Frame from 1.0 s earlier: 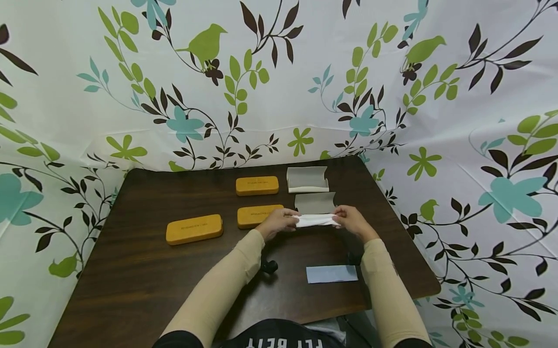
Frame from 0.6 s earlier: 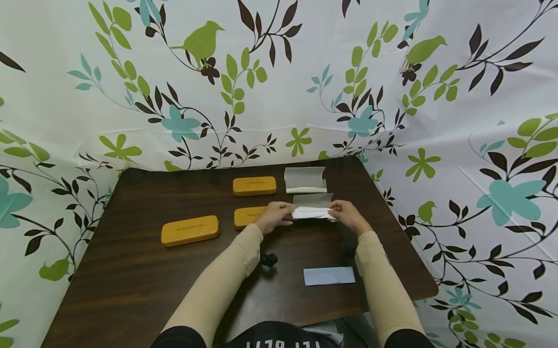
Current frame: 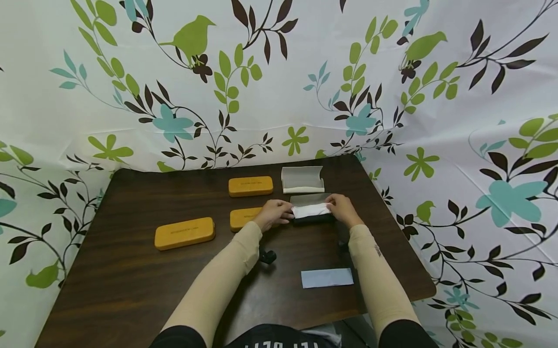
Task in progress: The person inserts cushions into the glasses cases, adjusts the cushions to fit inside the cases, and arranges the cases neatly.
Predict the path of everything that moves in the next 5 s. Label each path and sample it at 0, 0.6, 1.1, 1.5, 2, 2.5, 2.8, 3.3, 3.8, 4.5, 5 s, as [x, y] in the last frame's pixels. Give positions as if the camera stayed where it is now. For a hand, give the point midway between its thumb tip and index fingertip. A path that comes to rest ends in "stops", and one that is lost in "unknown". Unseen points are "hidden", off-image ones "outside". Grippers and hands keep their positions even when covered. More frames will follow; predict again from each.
light blue folded cloth: [327, 277] [327, 277] [327, 277] [327, 277] [327, 277] [327, 277] [327, 277] [327, 277] [328, 278] [322, 269] [307, 230]
left hand: [290, 207] [291, 206] [290, 198] [291, 202] [291, 205] [293, 212] [294, 227] [296, 239] [313, 280] [306, 274] [293, 229]
right hand: [326, 205] [325, 207] [332, 201] [329, 200] [331, 202] [335, 210] [334, 222] [339, 233] [344, 274] [341, 273] [325, 232]

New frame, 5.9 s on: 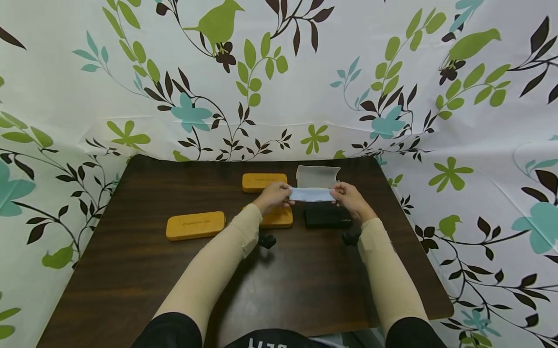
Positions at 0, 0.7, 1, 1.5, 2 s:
light blue folded cloth: [312, 194] [316, 180] stops
left hand: [290, 192] [295, 174] stops
right hand: [329, 192] [334, 178] stops

